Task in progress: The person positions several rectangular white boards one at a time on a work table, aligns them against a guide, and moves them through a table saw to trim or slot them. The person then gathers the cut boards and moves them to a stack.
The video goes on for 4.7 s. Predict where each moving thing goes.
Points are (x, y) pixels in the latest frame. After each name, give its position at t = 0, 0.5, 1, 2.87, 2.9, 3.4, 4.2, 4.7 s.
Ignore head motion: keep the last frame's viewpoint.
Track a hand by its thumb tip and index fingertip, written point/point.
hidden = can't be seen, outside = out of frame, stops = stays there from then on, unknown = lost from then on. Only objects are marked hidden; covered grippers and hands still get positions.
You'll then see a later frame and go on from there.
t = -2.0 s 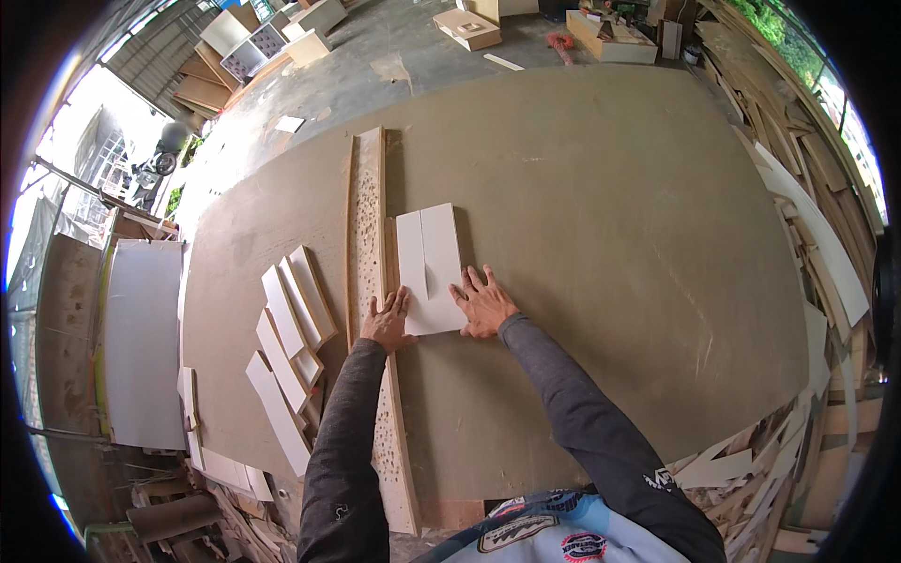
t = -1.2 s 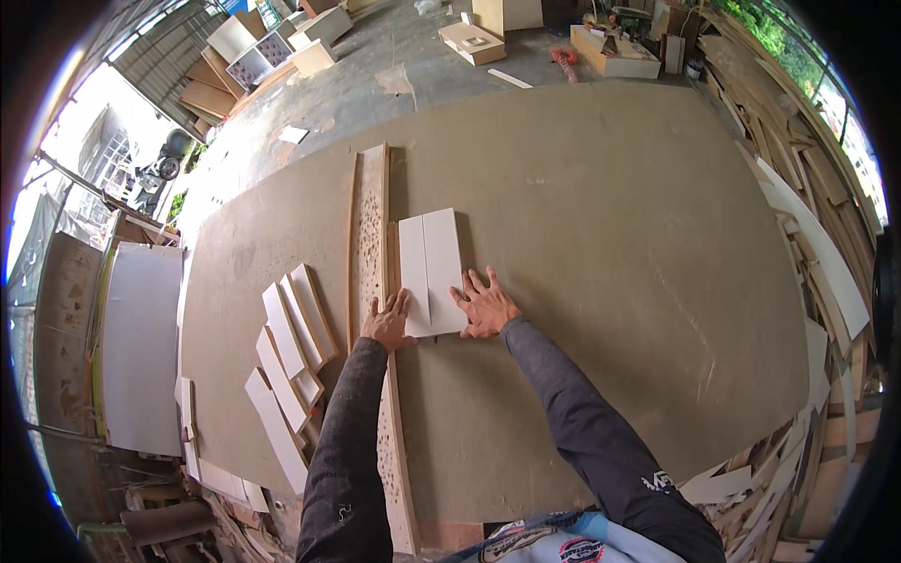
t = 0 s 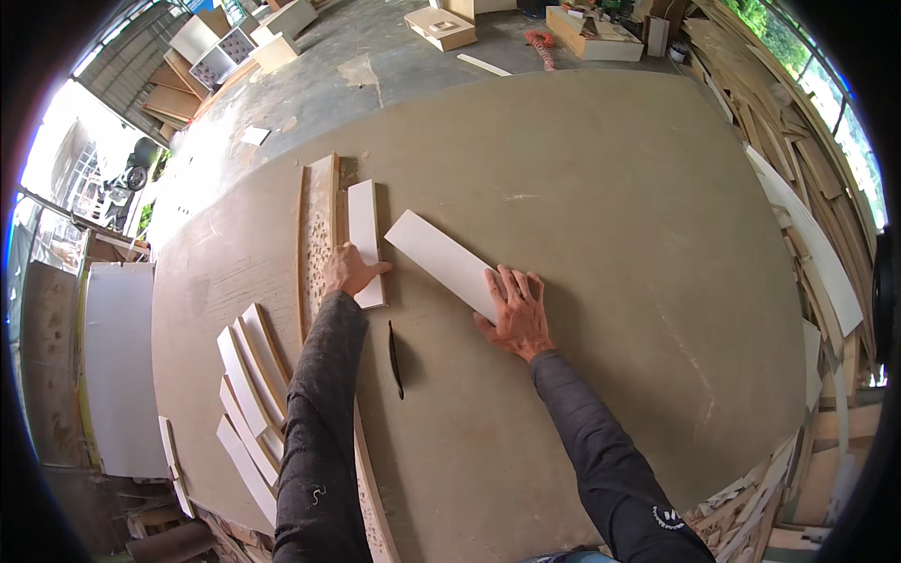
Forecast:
narrow white board: (365, 239) (286, 283) (238, 494) (258, 537) (258, 537) (231, 506) (221, 491) (224, 494)
white offcut board: (446, 263) (476, 262) (732, 361) hidden hidden hidden hidden hidden
left hand: (385, 265)/(354, 264) (300, 335)/(295, 343) (282, 495)/(250, 497) (303, 534)/(288, 538) (302, 522)/(281, 527) (284, 506)/(265, 491) (264, 494)/(264, 487) (259, 497)/(265, 494)
right hand: (480, 315)/(493, 269) (503, 316)/(525, 277) (720, 409)/(746, 400) (712, 455)/(702, 455) (700, 462)/(694, 463) (525, 556)/(531, 555) (286, 434)/(285, 418) (255, 438)/(266, 411)

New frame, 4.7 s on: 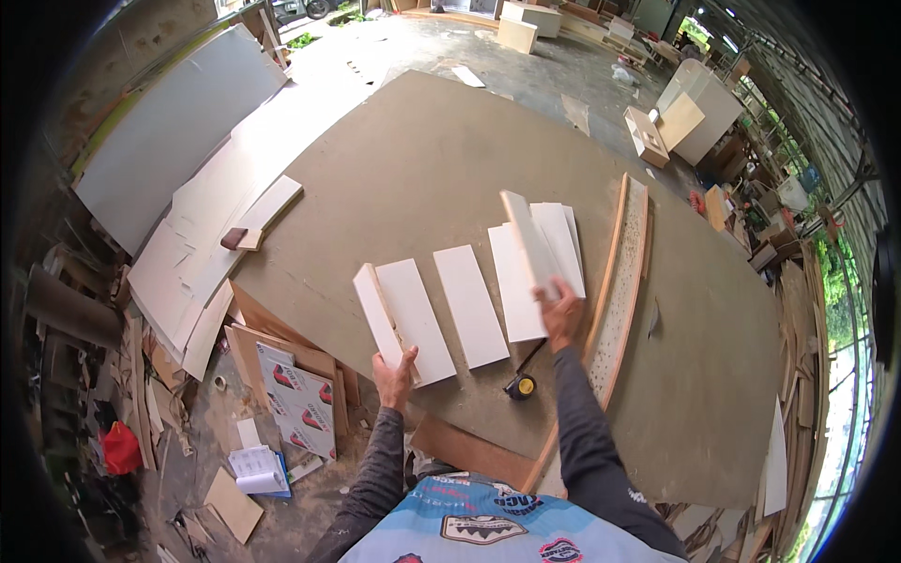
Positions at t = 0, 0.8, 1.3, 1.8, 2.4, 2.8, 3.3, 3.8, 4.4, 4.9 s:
narrow white board: (531, 246) (387, 307) (387, 325) hidden hidden hidden hidden hidden hidden hidden
wide white board: (470, 305) (450, 298) (417, 324) (397, 321) (402, 317) (402, 317) (402, 317) (402, 317) (406, 315) (414, 359)
bundle of white boards: (535, 273) (535, 273) (535, 273) (535, 273) (514, 266) (511, 265) (469, 264) (475, 263) (440, 265) (434, 321)
left hand: (408, 349)/(389, 350) (408, 347)/(370, 343) (381, 341)/(380, 341) (366, 340)/(367, 341) (482, 339)/(447, 310) (502, 341)/(478, 304) (461, 331)/(460, 313) (447, 351)/(448, 332) (419, 363)/(361, 318) (417, 418)/(374, 360)
right hand: (526, 290)/(549, 280) (440, 343)/(471, 307) (420, 347)/(442, 325) (414, 339)/(420, 329) (548, 280)/(579, 278) (538, 272)/(556, 270) (494, 293)/(511, 275) (461, 321)/(500, 288) (434, 335)/(467, 298) (439, 404)/(469, 358)

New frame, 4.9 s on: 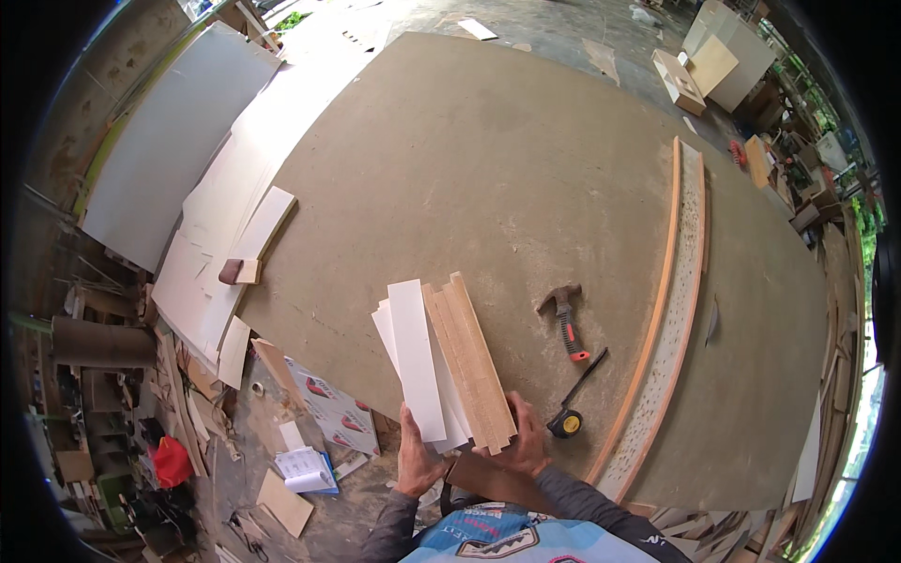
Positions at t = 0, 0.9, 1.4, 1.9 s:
narrow white board: (417, 360) (321, 251) (320, 259) (320, 259)
bundle of white boards: (469, 363) (362, 255) (366, 261) (366, 261)
claw hammer with red and black handle: (566, 320) (566, 320) (566, 329) (692, 462)
left hand: (456, 455)/(404, 405) (341, 324)/(299, 291) (524, 422)/(520, 387) (553, 418)/(544, 384)
right hand: (479, 443)/(511, 394) (405, 317)/(413, 286) (550, 340)/(571, 325) (677, 461)/(694, 461)

